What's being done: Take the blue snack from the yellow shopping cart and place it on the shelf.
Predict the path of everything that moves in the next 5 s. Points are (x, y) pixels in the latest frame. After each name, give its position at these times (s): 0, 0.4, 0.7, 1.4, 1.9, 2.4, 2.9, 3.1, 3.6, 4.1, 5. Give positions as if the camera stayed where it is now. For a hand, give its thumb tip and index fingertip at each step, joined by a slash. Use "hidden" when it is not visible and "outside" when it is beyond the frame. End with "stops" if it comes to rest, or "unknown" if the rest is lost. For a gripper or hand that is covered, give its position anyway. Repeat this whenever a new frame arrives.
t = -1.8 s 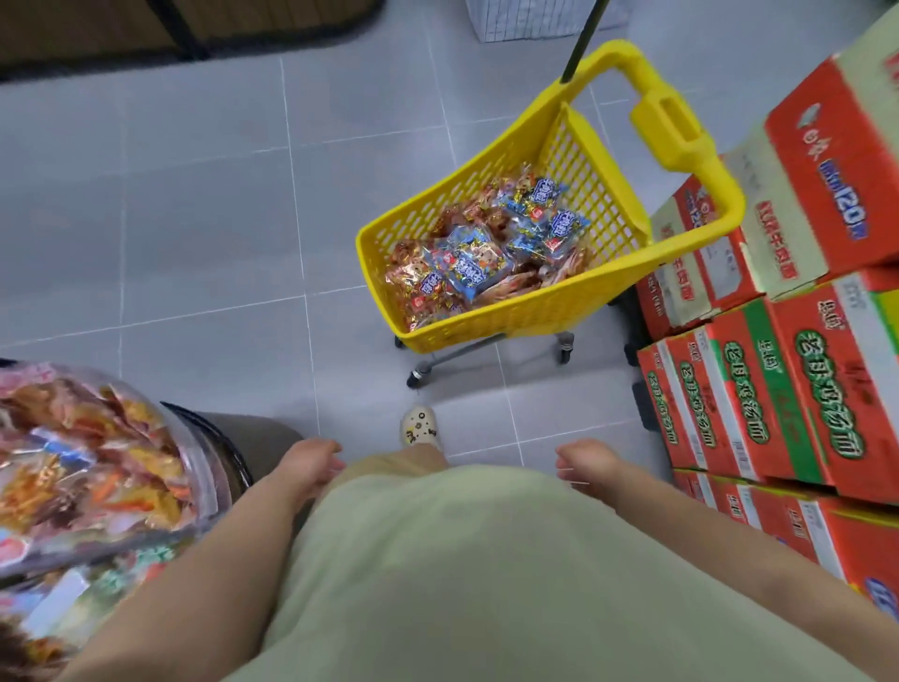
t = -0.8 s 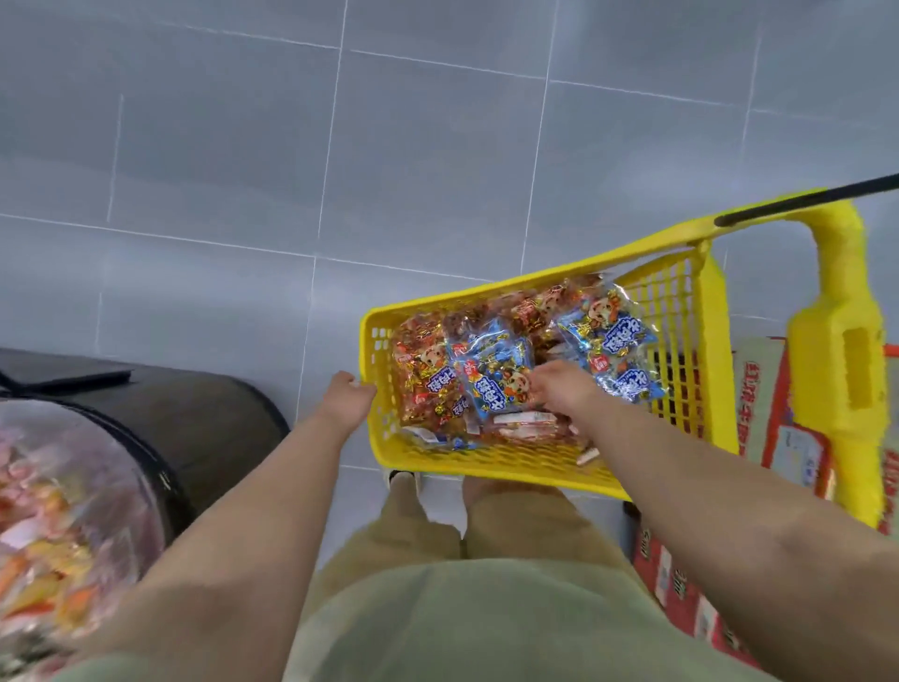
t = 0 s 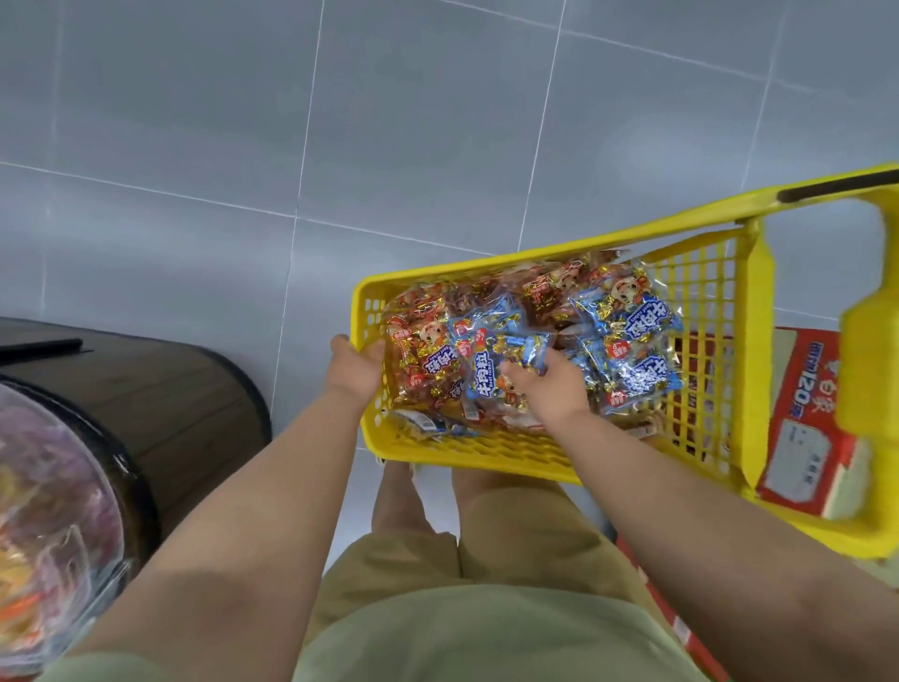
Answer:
blue snack packet: (503, 366) (423, 365) (373, 342) hidden hidden hidden hidden hidden hidden hidden hidden
blue snack packet: (492, 316) (492, 316) (484, 346) (484, 368) (492, 354) (432, 369) (22, 681) outside outside outside outside
blue snack packet: (629, 309) (629, 309) (629, 309) (629, 309) (613, 306) (590, 322) (225, 488) outside outside outside outside
left hand: (377, 340)/(350, 341) (398, 358)/(374, 349) (351, 347)/(350, 340) (478, 318)/(465, 322) (495, 345)/(452, 326) (431, 355)/(413, 340) (37, 634)/(15, 619) outside outside outside outside
right hand: (504, 358)/(521, 363) (471, 367)/(472, 358) (496, 358)/(525, 330) (493, 361)/(512, 380) (628, 308)/(642, 332) (595, 321)/(605, 321) (250, 493)/(228, 464) (69, 672)/(40, 654) outside outside outside

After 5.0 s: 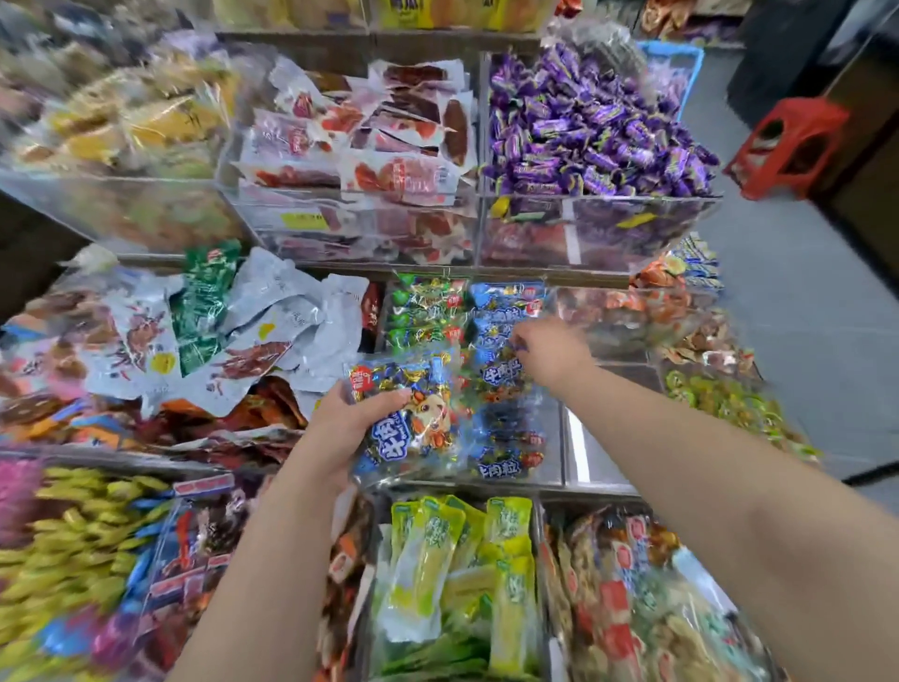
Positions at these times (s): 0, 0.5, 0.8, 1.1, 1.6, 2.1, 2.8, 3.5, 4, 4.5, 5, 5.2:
blue snack packet: hidden hidden hidden hidden hidden (404, 425) (411, 427) (410, 433) (427, 422) (557, 354) (533, 368) (535, 352)
blue snack packet: (405, 418) (412, 406) (412, 405) (428, 408) (466, 434) (537, 378) (496, 365) (496, 362) (501, 368) hidden hidden hidden
left hand: (410, 398)/(387, 386) (415, 392)/(406, 377) (418, 395)/(404, 380) (436, 397)/(422, 380) (463, 432)/(463, 400) (416, 410)/(406, 404) (419, 406)/(415, 393) (416, 408)/(411, 395) (425, 392)/(427, 386) (497, 360)/(478, 332) (485, 391)/(428, 344) (504, 361)/(470, 315)
right hand: (527, 345)/(514, 338) (504, 375)/(499, 317) (504, 369)/(498, 315) (505, 358)/(514, 317) (500, 415)/(500, 400) (552, 373)/(576, 372) (491, 406)/(489, 332) (496, 384)/(477, 331) (498, 353)/(498, 317) (569, 357)/(607, 325) (550, 365)/(571, 337) (562, 354)/(580, 342)

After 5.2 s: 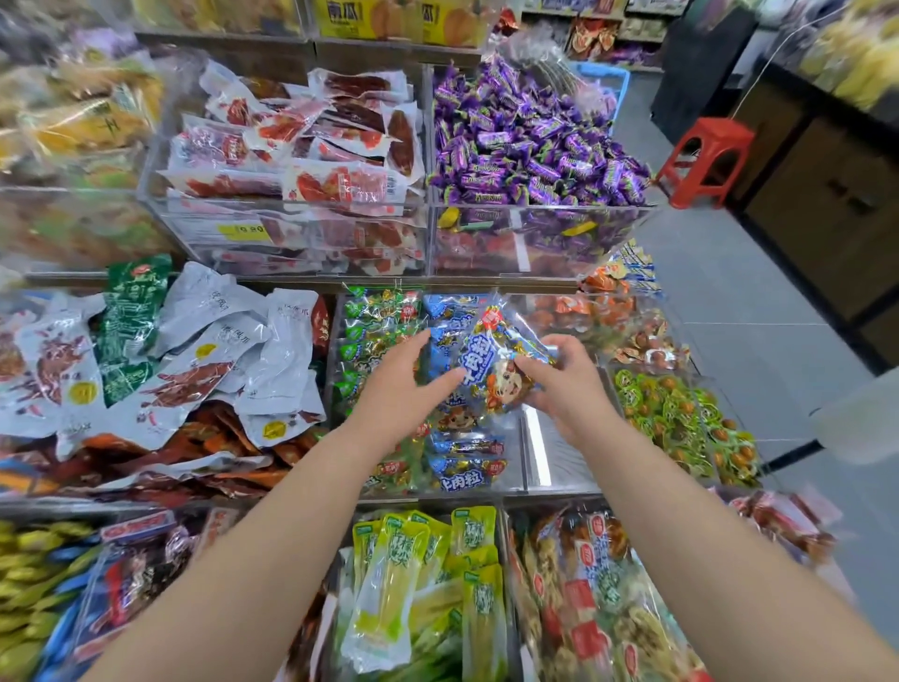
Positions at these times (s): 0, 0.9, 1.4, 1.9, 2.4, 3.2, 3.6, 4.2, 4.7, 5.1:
blue snack packet: (492, 359) (469, 386) (470, 375) (459, 377) (450, 389) (450, 389) (450, 389) hidden hidden hidden
left hand: (461, 370)/(425, 325) (447, 448)/(411, 359) (418, 409)/(382, 358) (414, 400)/(385, 358) (420, 401)/(393, 355) (545, 516)/(551, 520) outside outside outside outside
right hand: (517, 360)/(534, 347) (479, 377)/(457, 339) (498, 356)/(462, 323) (453, 418)/(443, 355) (444, 416)/(436, 350) (613, 620)/(609, 607) outside outside outside outside

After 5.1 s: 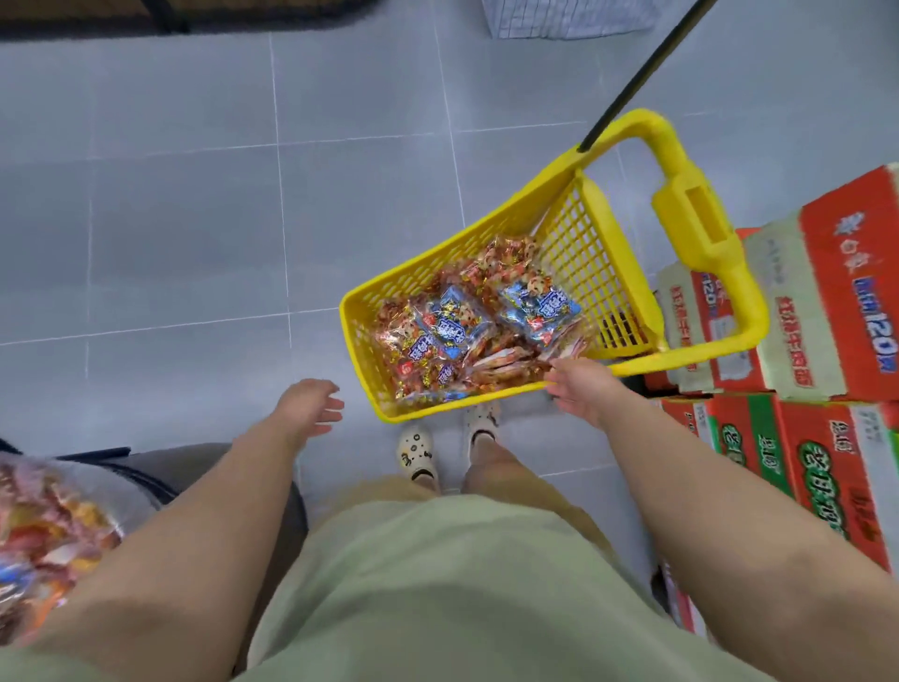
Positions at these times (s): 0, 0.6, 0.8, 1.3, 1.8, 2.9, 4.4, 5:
blue snack packet: (541, 307) (538, 301) (535, 303) (493, 310) (379, 357) hidden hidden hidden
blue snack packet: (457, 322) (457, 322) (457, 322) (457, 322) (447, 318) (416, 340) (200, 614) outside
blue snack packet: hidden hidden hidden hidden (530, 302) (530, 302) (251, 474) outside
left hand: (336, 388)/(339, 391) (356, 338)/(355, 352) (353, 339)/(353, 352) (378, 306)/(360, 305) (371, 346)/(363, 339) (404, 313)/(395, 316) (165, 613)/(160, 611) outside
right hand: (551, 363)/(547, 366) (533, 298)/(572, 292) (527, 298)/(570, 289) (506, 289)/(514, 309) (443, 322)/(458, 301) (418, 327)/(430, 327) (283, 475)/(257, 448) outside

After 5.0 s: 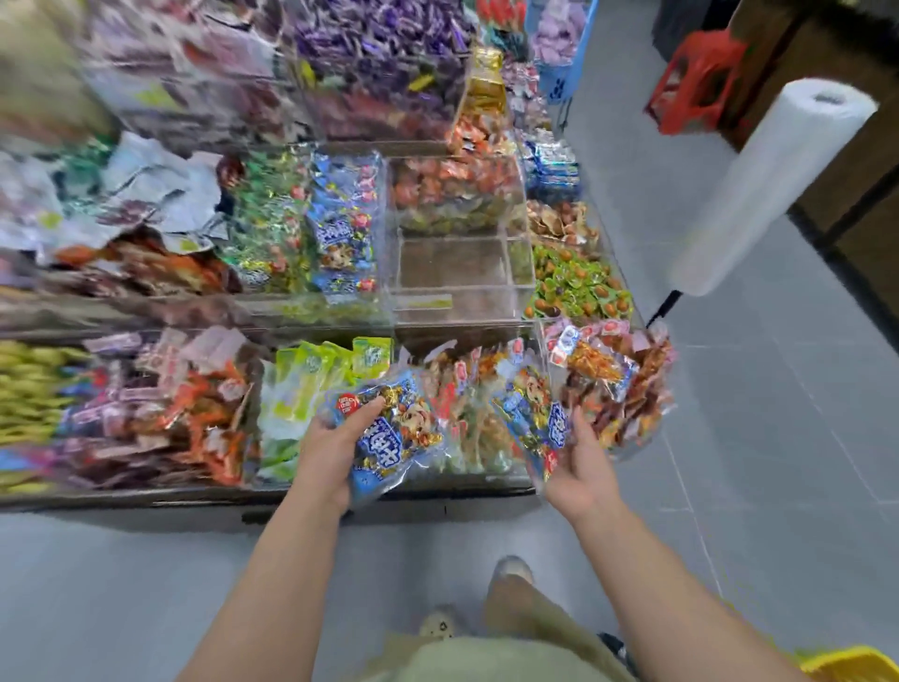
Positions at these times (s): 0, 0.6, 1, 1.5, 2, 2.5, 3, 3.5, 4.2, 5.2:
blue snack packet: hidden hidden hidden hidden hidden (280, 292) (236, 246) (261, 271) (271, 274) (352, 203)
blue snack packet: (389, 430) (296, 305) (229, 243) (230, 240) (261, 252) (309, 253) (339, 266) (335, 262) (344, 271) (337, 243)
blue snack packet: (534, 415) (401, 242) (336, 234) (341, 238) (315, 203) (315, 203) (315, 203) (315, 203) (315, 203) hidden
left hand: (384, 406)/(366, 407) (291, 275)/(273, 293) (226, 211)/(227, 227) (215, 205)/(231, 233) (254, 219)/(271, 232) (285, 243)/(277, 241) (233, 206)/(208, 204) (257, 228)/(248, 225) (264, 237)/(262, 232) (304, 196)/(300, 201)
right hand: (564, 405)/(530, 406) (400, 246)/(410, 236) (328, 230)/(326, 203) (344, 246)/(353, 206) (269, 248)/(280, 225) (306, 249)/(333, 232) (345, 262)/(363, 232) (340, 285)/(338, 234) (347, 269)/(343, 270) (347, 207)/(365, 183)

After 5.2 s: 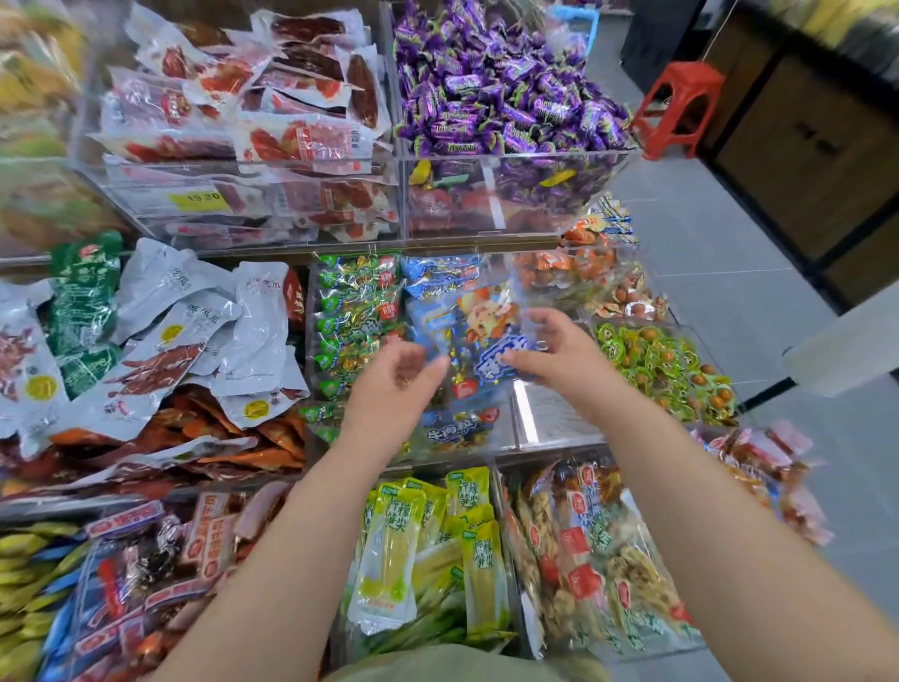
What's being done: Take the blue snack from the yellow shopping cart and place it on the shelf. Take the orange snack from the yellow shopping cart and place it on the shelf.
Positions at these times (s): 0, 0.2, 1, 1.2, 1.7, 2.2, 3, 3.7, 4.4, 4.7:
blue snack packet: (475, 335) (493, 335) (460, 392) (458, 396) (454, 402) (454, 402) (454, 402) hidden hidden hidden
left hand: (442, 352)/(431, 354) (447, 434)/(437, 403) (441, 400)/(438, 397) (453, 402)/(450, 381) (461, 404)/(441, 327) (460, 401)/(432, 329) (484, 611)/(488, 625) outside outside outside
right hand: (497, 360)/(511, 322) (529, 348)/(528, 312) (453, 387)/(453, 344) (469, 430)/(454, 355) (465, 435)/(475, 347) (467, 427)/(462, 337) outside outside outside outside

